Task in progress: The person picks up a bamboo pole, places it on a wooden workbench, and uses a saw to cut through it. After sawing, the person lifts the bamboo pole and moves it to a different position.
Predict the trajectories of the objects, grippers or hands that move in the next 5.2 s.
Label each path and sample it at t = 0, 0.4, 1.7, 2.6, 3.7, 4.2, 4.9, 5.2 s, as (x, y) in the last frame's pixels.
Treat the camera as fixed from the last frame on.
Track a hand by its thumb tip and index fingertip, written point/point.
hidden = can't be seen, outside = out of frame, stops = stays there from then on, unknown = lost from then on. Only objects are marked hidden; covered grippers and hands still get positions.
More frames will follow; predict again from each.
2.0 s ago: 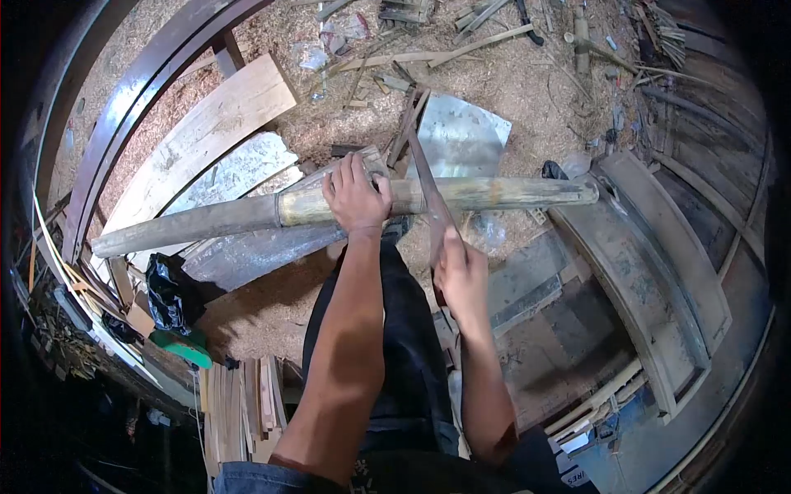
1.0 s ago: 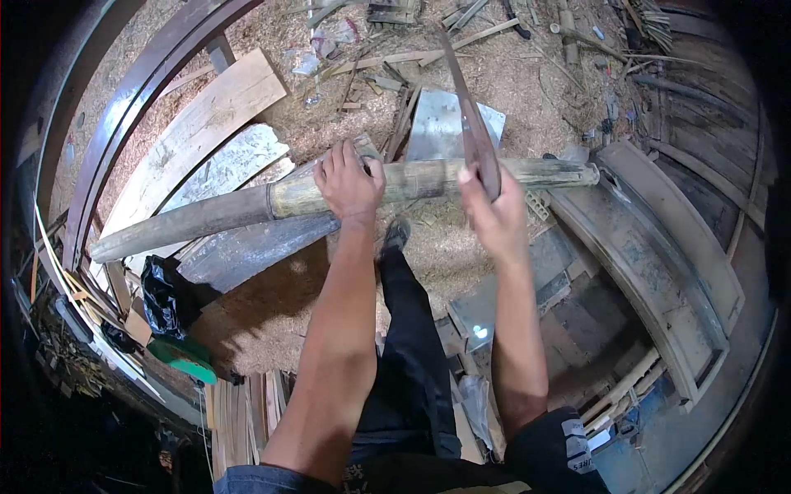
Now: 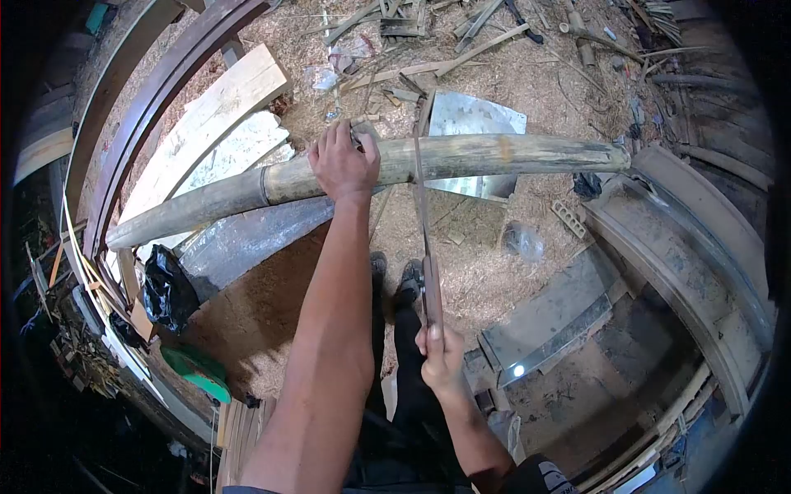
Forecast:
hand saw with wooden handle: (428, 253) (420, 158) (421, 137) (435, 261) (444, 167) (432, 244) (436, 204) (431, 237)
right hand: (432, 324)/(422, 340) (429, 220)/(420, 248) (433, 183)/(419, 218) (444, 328)/(433, 351) (463, 228)/(449, 270) (442, 325)/(430, 352) (449, 270)/(434, 300) (441, 315)/(428, 343)

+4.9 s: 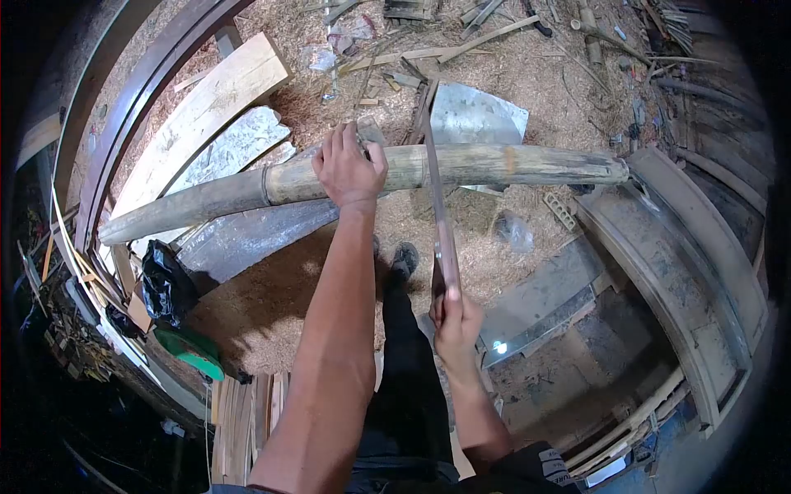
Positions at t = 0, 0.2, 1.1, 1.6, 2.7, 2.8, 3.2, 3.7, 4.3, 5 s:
hand saw with wooden handle: (442, 222) (435, 250) (440, 228) (425, 145) (426, 143) (431, 136) (442, 238) (425, 148) (439, 231) (456, 120)
right hand: (451, 288)/(435, 312) (441, 325)/(428, 347) (453, 302)/(438, 327) (430, 178)/(422, 213) (443, 165)/(431, 206) (458, 138)/(451, 182) (451, 311)/(438, 332) (439, 185)/(428, 225) (448, 306)/(433, 329) (479, 157)/(465, 199)

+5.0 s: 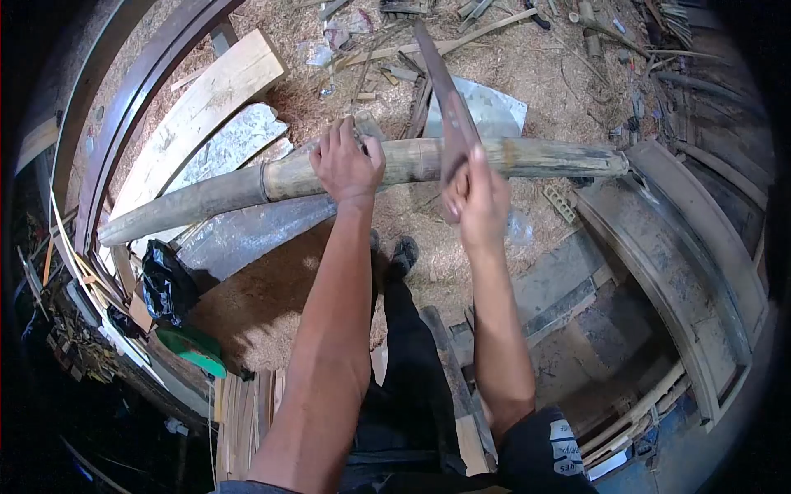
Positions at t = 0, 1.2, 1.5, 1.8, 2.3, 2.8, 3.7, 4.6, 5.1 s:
hand saw with wooden handle: (454, 114) (425, 221) (424, 235) (421, 220) (423, 209) (437, 194) (423, 192) stops
left hand: (365, 139)/(349, 120) (399, 171)/(386, 151) (393, 167)/(380, 148) stops
right hand: (477, 150)/(463, 193) (424, 263)/(412, 258) (421, 278)/(414, 275) (413, 271)/(408, 264) (417, 261)/(411, 252) (431, 231)/(420, 235) (417, 235)/(411, 234) (415, 230)/(408, 228) (414, 238)/(410, 237)

